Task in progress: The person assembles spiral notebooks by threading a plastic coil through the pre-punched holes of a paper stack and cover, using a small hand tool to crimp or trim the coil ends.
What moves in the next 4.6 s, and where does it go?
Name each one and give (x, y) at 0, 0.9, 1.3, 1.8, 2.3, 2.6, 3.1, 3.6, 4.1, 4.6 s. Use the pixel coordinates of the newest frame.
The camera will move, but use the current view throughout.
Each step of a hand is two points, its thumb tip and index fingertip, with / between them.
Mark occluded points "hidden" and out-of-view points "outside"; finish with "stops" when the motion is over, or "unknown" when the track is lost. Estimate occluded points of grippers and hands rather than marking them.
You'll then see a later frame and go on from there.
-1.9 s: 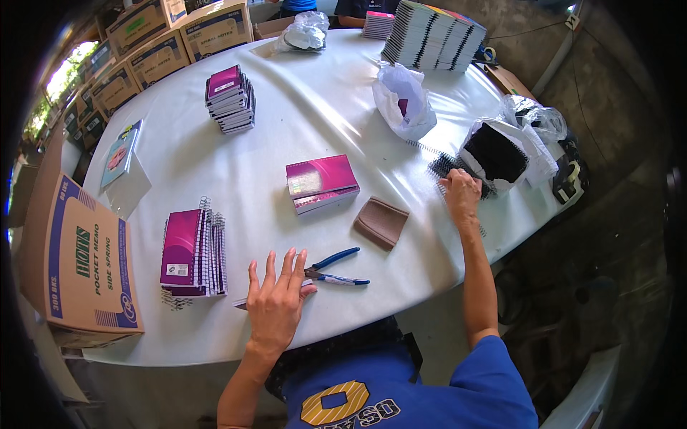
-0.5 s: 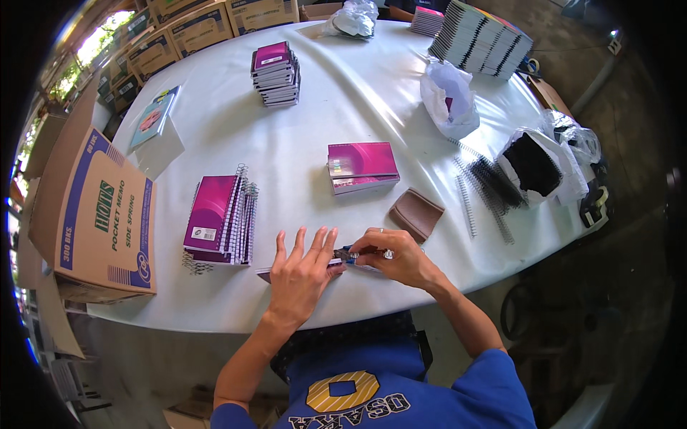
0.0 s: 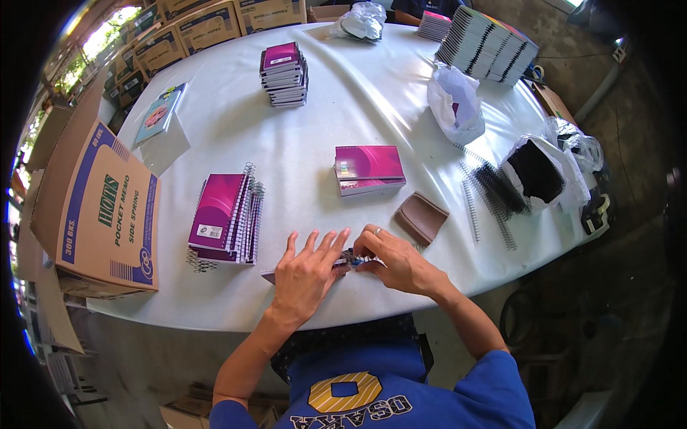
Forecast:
blue-handled pliers: (352, 260) (352, 260) (352, 260) (352, 260) (352, 260) (352, 260) (352, 260) (352, 260) (361, 245) (327, 260)
brown rubber pad: (421, 218) (412, 212) (407, 207) (356, 235) (342, 232) (337, 228) (326, 232) (355, 222) (407, 206) (407, 206)
magenta pocket notebook: (305, 270) (307, 274) (307, 278) (312, 259) (315, 252) (317, 250) (321, 253) (317, 256) (316, 225) (313, 217)
black spiral coil: (370, 261) (376, 268) (377, 278) (380, 250) (355, 246) (342, 244) (339, 250) (326, 252) (322, 230) (318, 218)
left hand: (342, 271)/(343, 229) (349, 287)/(355, 252) (344, 291)/(352, 244) (327, 268)/(321, 227) (322, 257)/(312, 216) (319, 253)/(289, 197) (310, 256)/(267, 212) (298, 252)/(279, 214) (315, 248)/(301, 214) (312, 244)/(299, 214)
right hand: (358, 265)/(355, 252) (426, 233)/(429, 216) (395, 227)/(398, 205) (377, 247)/(349, 236) (355, 233)/(338, 229) (351, 231)/(332, 229) (335, 237)/(316, 234) (374, 234)/(356, 220) (363, 266)/(355, 242) (332, 277)/(323, 253)

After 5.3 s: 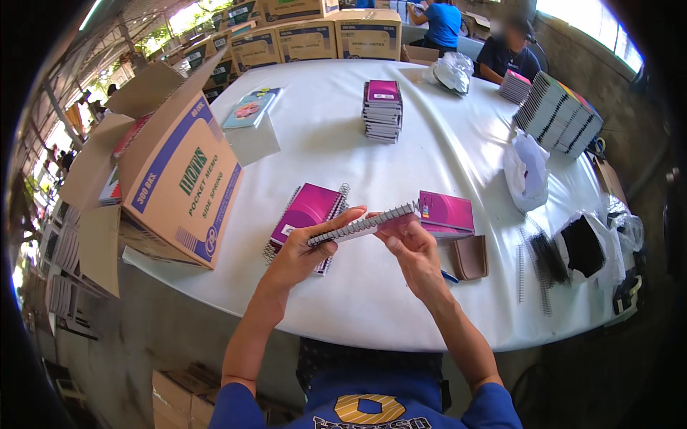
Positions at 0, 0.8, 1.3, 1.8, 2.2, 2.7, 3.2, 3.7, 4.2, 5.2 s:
brown rubber pad: (469, 257) (469, 257) (469, 257) (469, 257) (469, 257) (469, 257) (469, 257) (461, 261) (426, 277) (415, 259)
magenta pocket notebook: (360, 227) (300, 221) stops
magenta pocket notebook: (445, 210) (445, 210) (411, 257) (384, 287) (384, 290) (382, 289) (380, 289) (376, 296) (380, 280) (387, 271)
black spiral coil: (363, 224) (326, 226) stops
black spiral coil: hidden hidden hidden hidden (521, 254) (449, 293) (449, 290) (437, 304) (436, 299) (409, 277)
left hand: (343, 246)/(354, 213) (297, 202)/(299, 181) (383, 273)/(346, 211) (406, 299)/(412, 260) (410, 298)/(418, 267) (411, 297)/(417, 264) (409, 298)/(421, 264) (406, 315)/(417, 286) (385, 297)/(389, 263) (389, 275)/(362, 214)
right hand: (380, 247)/(380, 219) (462, 208)/(476, 212) (432, 262)/(442, 254) (401, 298)/(408, 283) (517, 250)/(518, 246) (428, 294)/(428, 282) (430, 291)/(432, 284) (467, 282)/(455, 264) (447, 286)/(429, 278) (437, 258)/(419, 254)

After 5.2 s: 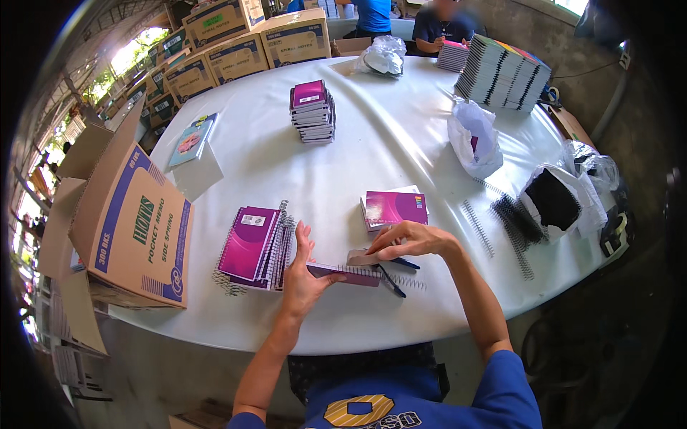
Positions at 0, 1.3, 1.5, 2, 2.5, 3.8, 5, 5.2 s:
blue-handled pliers: (393, 273) (393, 273) (393, 273) (358, 282) (346, 286) (385, 279) stops
brown rubber pad: (367, 257) (407, 245) (443, 240) stops
magenta pocket notebook: (343, 275) (349, 278) (328, 239) (335, 248) (326, 247) (249, 243) stops
magenta pocket notebook: (395, 208) (395, 208) (395, 208) (395, 208) (395, 208) (407, 190) (333, 304) (334, 303)
black spiral coil: (370, 275) (348, 270) (330, 238) (347, 248) (341, 246) (272, 243) stops
left hand: (348, 278)/(305, 224) (333, 277)/(328, 241) (333, 263)/(322, 230) (347, 273)/(332, 242) (340, 268)/(326, 235) (366, 235)/(330, 189) (325, 312)/(281, 266) (329, 310)/(278, 268)
right hand: (389, 252)/(374, 250) (416, 263)/(410, 250) (428, 266)/(435, 241) (365, 300)/(356, 278) (369, 291)/(356, 283) (419, 187)/(427, 183) (348, 309)/(355, 297) (350, 309)/(351, 298)

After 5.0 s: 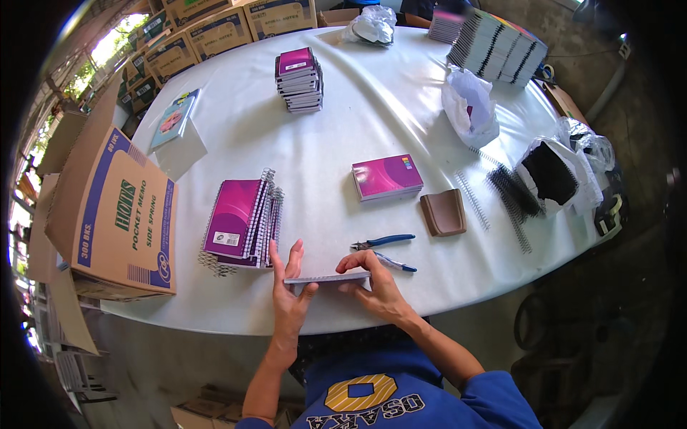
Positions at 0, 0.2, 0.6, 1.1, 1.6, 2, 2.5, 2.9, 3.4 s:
brown rubber pad: (443, 212) (443, 212) (443, 212) (443, 212) (443, 212) (443, 212) (443, 212) (393, 242) (360, 247)
magenta pocket notebook: (327, 279) (328, 278) (321, 284) (325, 271) (326, 269) (325, 270) (325, 276) (326, 274) (324, 264)
black spiral coil: (472, 201) (472, 201) (472, 201) (415, 233) (395, 256) (390, 258) (388, 276) (405, 276) (376, 259)
left hand: (319, 289)/(270, 240) (324, 286)/(267, 243) (355, 281)/(360, 243) (356, 271)/(358, 233) (355, 272)/(359, 235) (359, 270)/(368, 231) (359, 281)/(369, 253) (344, 283)/(345, 240) (335, 272)/(327, 235)
right hand: (343, 283)/(349, 271) (344, 283)/(345, 272) (404, 231)/(398, 220) (403, 231)/(399, 220) (375, 262)/(369, 254) (375, 265)/(371, 248) (398, 266)/(392, 250) (414, 252)/(397, 238) (382, 248)/(364, 242)

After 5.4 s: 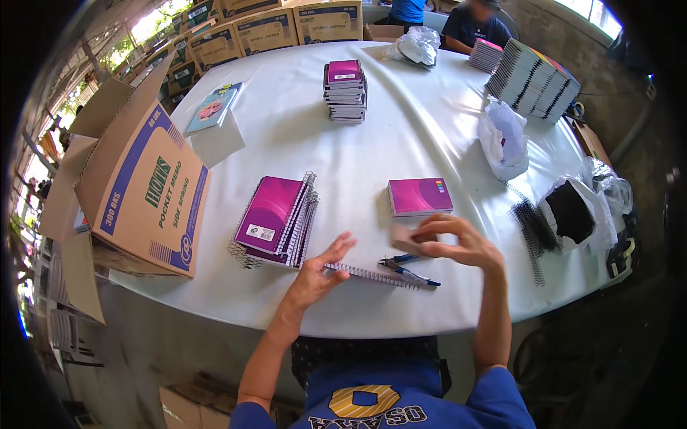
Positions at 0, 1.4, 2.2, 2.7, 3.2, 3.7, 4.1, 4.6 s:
brown rubber pad: (410, 238) (475, 236) stops
magenta pocket notebook: (363, 275) (315, 204) (270, 209) stops
magenta pocket notebook: (420, 196) (420, 196) (416, 196) (392, 223) (363, 279) (356, 286) stops
black spiral coil: (371, 276) (337, 194) (295, 213) stops
black spiral coil: hidden hidden hidden hidden hidden hidden (532, 251) (493, 243)
left hand: (346, 269)/(338, 233) (303, 236)/(302, 182) (261, 202)/(253, 173) (385, 237)/(367, 180) (334, 292)/(303, 235) (386, 292)/(382, 248) (383, 293)/(385, 255) (383, 287)/(383, 249)
right hand: (423, 256)/(422, 240) (383, 259)/(382, 227) (437, 188)/(453, 189) (409, 212)/(410, 195) (388, 280)/(387, 268) (386, 293)/(384, 276) (521, 238)/(528, 237) (483, 244)/(481, 236)

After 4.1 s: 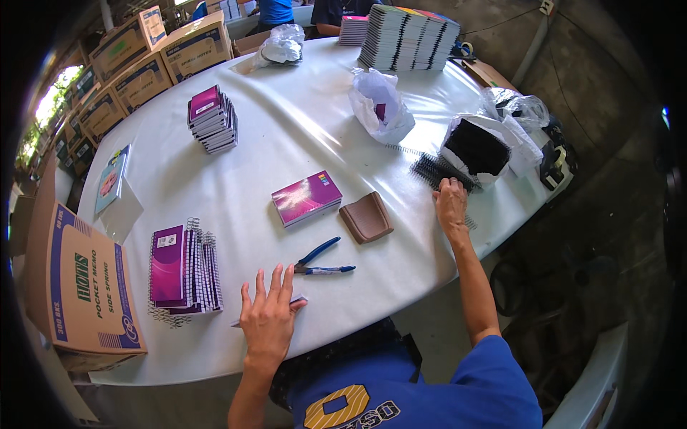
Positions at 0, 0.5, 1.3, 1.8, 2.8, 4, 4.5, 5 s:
brown rubber pad: (366, 218) (366, 218) (366, 218) (366, 218) (291, 272) (266, 266) (298, 235) (368, 205)
magenta pocket notebook: (270, 312) (266, 311) (266, 308) (266, 309) (256, 302) (264, 282) (265, 284) (267, 287)
black spiral coil: (451, 199) (395, 212) (326, 284) (344, 278) (322, 282) (287, 273) (286, 274) (273, 271)
left hand: (304, 303)/(288, 268) (300, 298)/(283, 263) (302, 300)/(287, 263) (306, 300)/(302, 265) (282, 301)/(269, 271) (266, 281)/(222, 250) (264, 287)/(240, 250) (257, 289)/(263, 271)
right hand: (435, 191)/(441, 187) (386, 217)/(380, 209) (318, 291)/(306, 282) (317, 293)/(311, 279) (313, 273)/(295, 267) (281, 257)/(271, 255) (314, 243)/(306, 233) (324, 264)/(312, 250)

